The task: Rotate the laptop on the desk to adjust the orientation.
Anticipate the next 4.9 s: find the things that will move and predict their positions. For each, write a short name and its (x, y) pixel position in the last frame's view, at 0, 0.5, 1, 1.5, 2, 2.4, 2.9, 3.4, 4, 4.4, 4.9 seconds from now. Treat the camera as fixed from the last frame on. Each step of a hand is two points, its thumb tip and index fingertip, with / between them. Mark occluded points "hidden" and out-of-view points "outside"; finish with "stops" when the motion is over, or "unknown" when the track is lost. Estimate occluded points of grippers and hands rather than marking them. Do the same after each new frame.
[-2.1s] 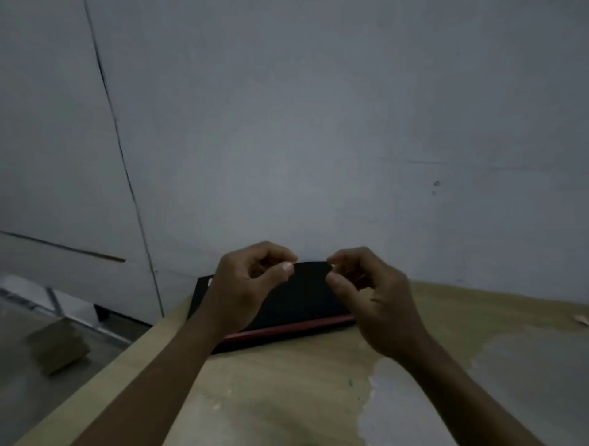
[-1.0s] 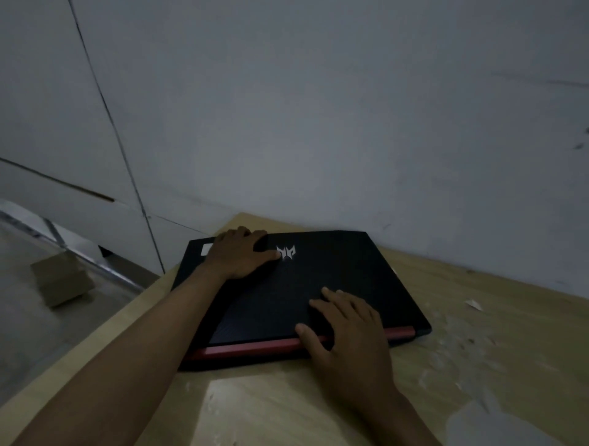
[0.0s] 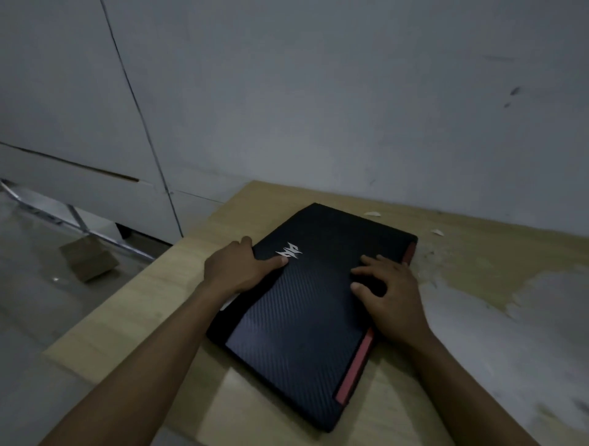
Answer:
black laptop with red trim: (313, 289) (344, 327) (350, 332) (346, 317) (340, 317) (339, 333) (327, 352) (345, 367) (350, 343) (364, 311) (369, 294)
left hand: (288, 258)/(249, 252) (302, 304)/(256, 289) (314, 301)/(284, 265) (364, 269)/(351, 238) (374, 253)/(352, 226) (371, 256)/(337, 232) (398, 309)/(394, 275) (442, 361)/(445, 342) (455, 326)/(445, 310) (456, 287)/(437, 281) (449, 270)/(433, 264)
right hand: (353, 283)/(350, 269) (399, 314)/(390, 297) (407, 313)/(399, 299) (407, 306)/(400, 295) (397, 322)/(411, 290) (399, 350)/(411, 308) (409, 386)/(422, 336) (407, 424)/(428, 375) (438, 386)/(445, 341) (467, 337)/(459, 305) (484, 303)/(475, 285)

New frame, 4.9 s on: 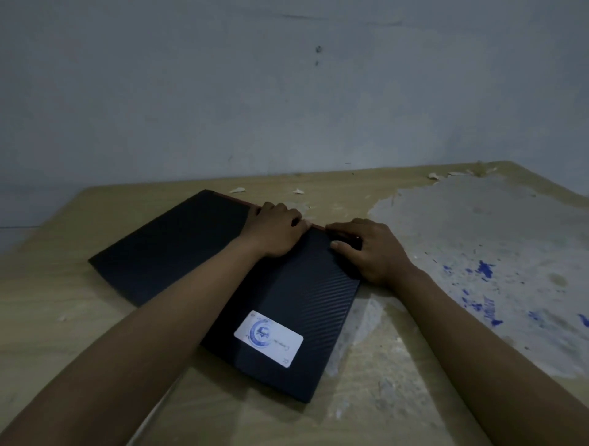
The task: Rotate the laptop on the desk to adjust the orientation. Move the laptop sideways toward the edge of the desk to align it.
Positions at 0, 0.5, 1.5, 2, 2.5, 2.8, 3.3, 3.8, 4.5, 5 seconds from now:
black laptop with red trim: (232, 269) (233, 267) (258, 297) (279, 309) (276, 306) (276, 308) (301, 314) (303, 316) (300, 320) (302, 326)
left hand: (307, 222)/(298, 221) (232, 223)/(223, 204) (209, 248)/(167, 233) (211, 278)/(162, 254) (185, 273)/(182, 247) (175, 268)/(179, 243) (206, 282)/(201, 249) (253, 271)/(237, 247) (353, 252)/(312, 248) (358, 256)/(314, 256)
right hand: (334, 240)/(328, 227) (324, 249)/(326, 227) (346, 248)/(342, 231) (358, 242)/(355, 229) (370, 237)/(370, 229) (369, 240)/(369, 232) (387, 244)/(388, 235) (394, 245)/(393, 234) (393, 244)/(393, 235) (394, 247)/(395, 240)

